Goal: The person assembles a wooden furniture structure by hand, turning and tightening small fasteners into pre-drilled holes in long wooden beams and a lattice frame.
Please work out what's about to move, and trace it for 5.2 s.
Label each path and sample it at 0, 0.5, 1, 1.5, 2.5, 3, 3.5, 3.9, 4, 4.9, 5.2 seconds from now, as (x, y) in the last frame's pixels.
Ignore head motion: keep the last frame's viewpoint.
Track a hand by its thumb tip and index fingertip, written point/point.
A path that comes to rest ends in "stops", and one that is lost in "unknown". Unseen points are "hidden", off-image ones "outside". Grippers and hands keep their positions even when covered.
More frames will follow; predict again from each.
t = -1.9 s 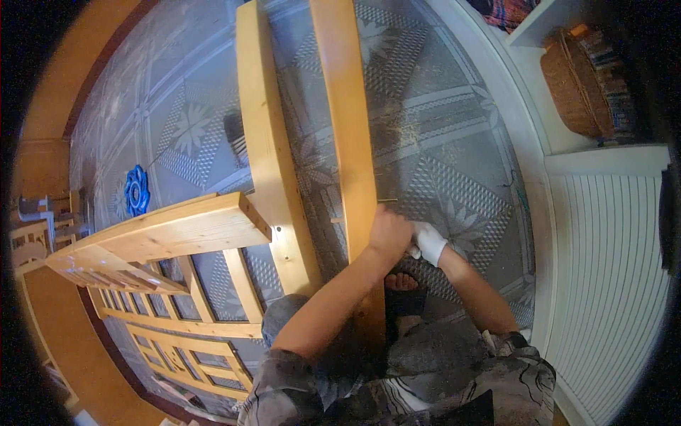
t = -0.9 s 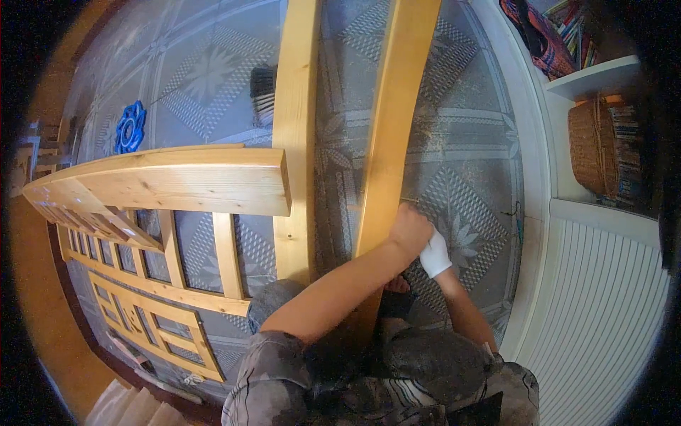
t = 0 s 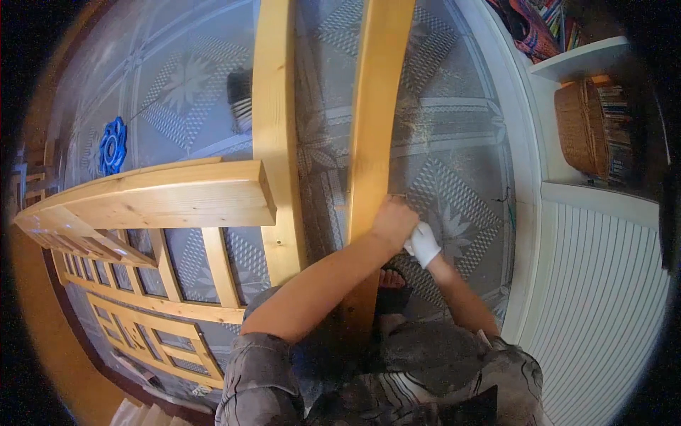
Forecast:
left hand: (408, 232)/(403, 228) (405, 230)/(403, 225) (395, 224)/(395, 220) (388, 228)/(385, 225) stops
right hand: (409, 220)/(401, 231) (409, 226)/(404, 224) (404, 231)/(407, 224) (400, 226)/(400, 227) (400, 230)/(401, 228) (404, 235)/(404, 232) (397, 234)/(400, 231) (405, 235)/(409, 231) (399, 238)/(403, 233) (397, 225)/(399, 227) (401, 234)/(401, 232)

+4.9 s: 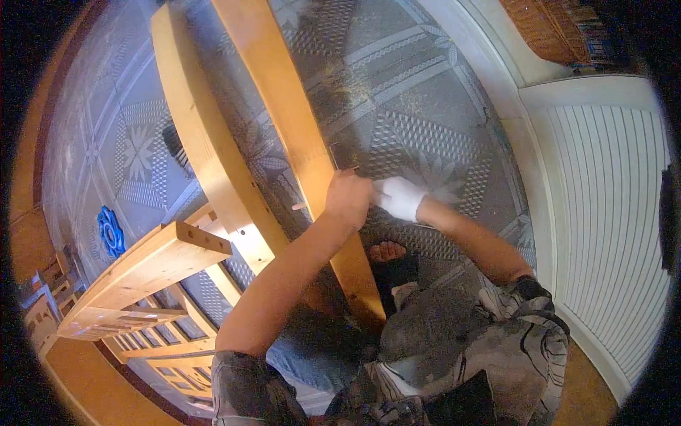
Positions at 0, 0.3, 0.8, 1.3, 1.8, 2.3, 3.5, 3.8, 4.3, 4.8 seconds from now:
long brass-colored bolt: (375, 197) (374, 196) (375, 198) (375, 200) (372, 200) (371, 200) (394, 195) (392, 200) (389, 208) (389, 208)
left hand: (361, 203)/(360, 200) (360, 202)/(357, 201) (357, 205)/(357, 205) (358, 204)/(358, 202) (360, 198)/(358, 199) (359, 198)/(359, 195) (383, 218)/(378, 204) (376, 219)/(376, 210) (354, 175)/(352, 176) (363, 169)/(361, 168)
right hand: (369, 197)/(374, 198) (378, 205)/(377, 202) (371, 198)/(374, 201) (372, 199)/(375, 201) (368, 201)/(372, 201) (369, 198)/(375, 205) (409, 200)/(408, 196) (372, 167)/(372, 165) (362, 167)/(361, 161) (368, 161)/(364, 167)

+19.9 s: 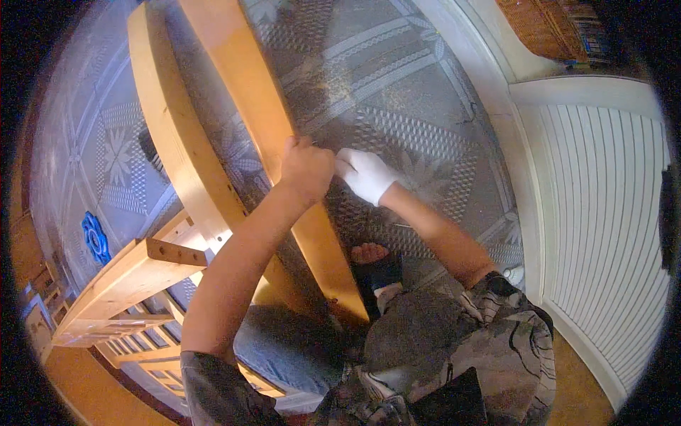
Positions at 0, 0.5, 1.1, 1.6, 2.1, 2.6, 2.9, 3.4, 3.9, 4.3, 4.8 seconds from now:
long brass-colored bolt: (335, 167) hidden hidden hidden hidden hidden hidden hidden (345, 164) (331, 174) (324, 176)
left hand: (327, 174)/(319, 171) (346, 155)/(344, 152) (336, 148)/(335, 143) (354, 156)/(349, 152) (349, 165)/(346, 161) (344, 161)/(340, 159) (349, 159)/(347, 157) (345, 174)/(342, 177) (325, 178)/(324, 177) (321, 179)/(319, 174) (314, 177)/(314, 172)
right hand: (337, 164)/(343, 167) (364, 150)/(366, 158) (353, 139)/(353, 148) (357, 158)/(358, 141) (366, 147)/(361, 146) (358, 149)/(359, 159) (362, 154)/(359, 145) (351, 166)/(351, 163) (346, 162)/(347, 167) (336, 167)/(341, 174) (332, 167)/(334, 166)

